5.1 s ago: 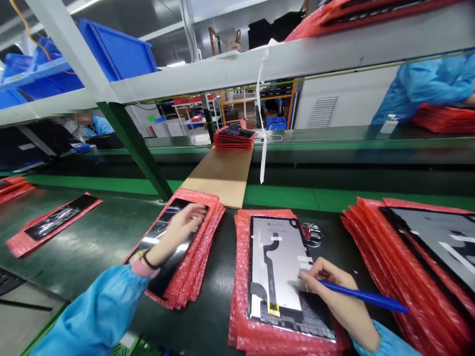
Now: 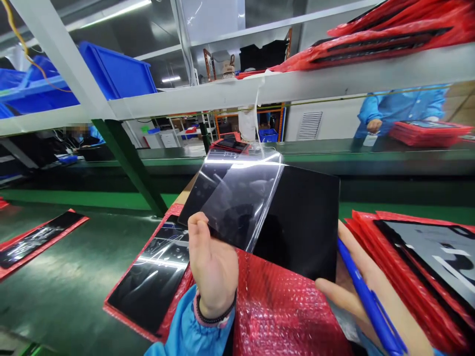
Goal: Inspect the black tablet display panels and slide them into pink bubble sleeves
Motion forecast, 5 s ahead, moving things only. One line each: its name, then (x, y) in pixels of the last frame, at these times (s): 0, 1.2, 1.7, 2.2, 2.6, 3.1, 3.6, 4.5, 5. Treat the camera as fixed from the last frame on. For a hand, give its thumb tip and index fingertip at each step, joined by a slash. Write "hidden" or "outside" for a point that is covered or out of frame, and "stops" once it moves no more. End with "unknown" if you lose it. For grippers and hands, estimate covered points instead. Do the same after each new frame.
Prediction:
blue pen: (369, 300) (458, 335) (426, 316) (371, 316) (363, 307) (408, 279) (449, 254) (387, 247) (406, 250)
black tablet display panel: (263, 213) (258, 236) (274, 265) (278, 266) (282, 263) (310, 278) (335, 283) (318, 282) (314, 287)
left hand: (200, 221)/(204, 217) (190, 207)/(194, 210) (208, 219)/(216, 224) (220, 231)/(227, 239) (229, 244)/(243, 252) (256, 263)/(270, 280) (283, 276)/(225, 226) (258, 242)/(264, 213) (260, 222)/(256, 204)
right hand: (309, 271)/(324, 212) (350, 271)/(327, 261) (332, 266)/(310, 257) (303, 287)/(308, 230) (305, 299)/(340, 256) unknown

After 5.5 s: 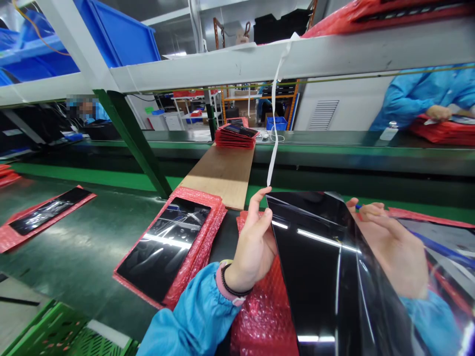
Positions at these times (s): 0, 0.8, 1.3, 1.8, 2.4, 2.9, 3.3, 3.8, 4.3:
blue pen: (423, 240) (369, 248) (344, 245) (337, 293) (349, 297) (348, 296) (348, 297) (341, 302) (354, 297)
black tablet display panel: (330, 282) (291, 295) (295, 289) (287, 289) (281, 283) (164, 241) (168, 242) (173, 241) (173, 241)
pink bubble sleeve: (271, 294) (271, 294) (271, 294) (284, 285) (277, 281) (168, 244) (172, 244) stops
left hand: (272, 207)/(270, 189) (257, 226)/(251, 212) (257, 237)/(241, 212) (247, 270)/(244, 259) (256, 240)/(253, 221) (165, 216)/(168, 211) (177, 210)/(175, 207) (257, 265)/(257, 252) (268, 251)/(262, 242)
right hand: (366, 214)/(382, 212) (339, 228)/(343, 221) (328, 229)/(326, 226) (308, 269)/(304, 256) (318, 270)/(315, 257) (319, 270)/(310, 256) (318, 269)/(309, 270) (299, 284)/(320, 303) (308, 275)/(321, 292)

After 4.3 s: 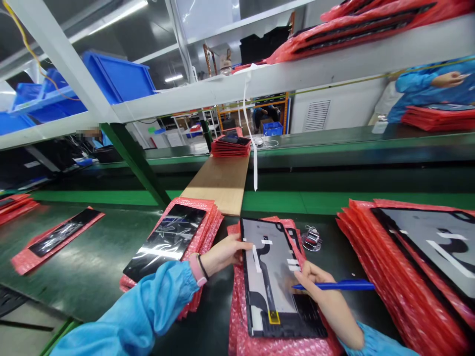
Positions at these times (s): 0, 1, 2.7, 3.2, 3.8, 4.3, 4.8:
blue pen: (335, 286) (392, 303) hidden hidden (335, 261) (325, 270) (372, 282)
black tablet display panel: (276, 277) (276, 276) (306, 220) (328, 214) (264, 205) (252, 201) (247, 218)
left hand: (256, 250)/(253, 243) (255, 234)/(256, 223) (235, 211)/(232, 209) (235, 199)/(233, 198) (211, 198)/(211, 196) (197, 193)/(199, 192) (193, 192)/(196, 189)
right hand: (293, 269)/(308, 286) (335, 268)/(319, 256) unknown

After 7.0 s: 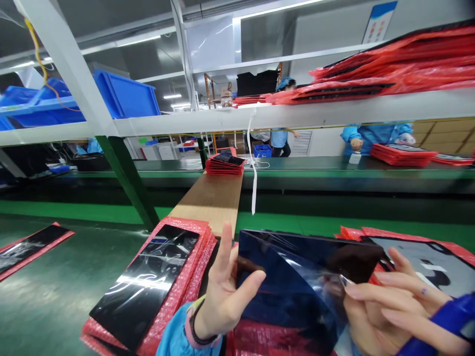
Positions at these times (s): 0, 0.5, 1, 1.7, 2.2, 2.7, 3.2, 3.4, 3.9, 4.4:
blue pen: hidden (395, 287) (385, 265) (368, 242) (361, 257) (354, 273) (330, 268) (331, 271) (325, 316) (336, 321)
black tablet display panel: (304, 287) (315, 294) (296, 292) (294, 296) (294, 295) (295, 315) (280, 327) (279, 325) (274, 325) (266, 317)
left hand: (258, 272)/(225, 224) (283, 302)/(239, 243) (285, 303)/(257, 230) (251, 242)/(248, 212) (251, 242)/(251, 214) (257, 262)/(242, 230) (241, 266)/(237, 249) (242, 275)/(231, 250) (238, 301)/(239, 294) (241, 288)/(239, 262)

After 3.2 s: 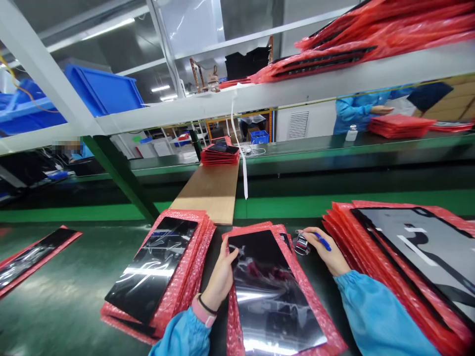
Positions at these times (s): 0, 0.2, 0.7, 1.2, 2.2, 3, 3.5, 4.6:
blue pen: (321, 240) (322, 242) (314, 279) (323, 283) (323, 287) (321, 297) (323, 284) (441, 301)
black tablet display panel: (271, 292) (270, 290) (265, 290) (256, 284) (155, 260) stops
pink bubble sleeve: (275, 293) (275, 293) (270, 289) (260, 284) (160, 264) stops
black tablet display panel: hidden hidden hidden hidden (271, 287) (271, 287) (274, 286) (280, 254)
left hand: (237, 246)/(234, 232) (238, 253)/(227, 233) (236, 276)/(237, 269) (236, 264)/(234, 242) (157, 246)/(156, 234) (244, 283)/(244, 267) (262, 267)/(262, 261) (248, 226)/(244, 208)
right hand: (304, 230)/(301, 229) (305, 230)/(305, 228) (289, 267)/(286, 258) (297, 267)/(293, 256) (310, 264)/(288, 262) (286, 291)/(303, 305) (294, 270)/(301, 291) (334, 255)/(323, 252)

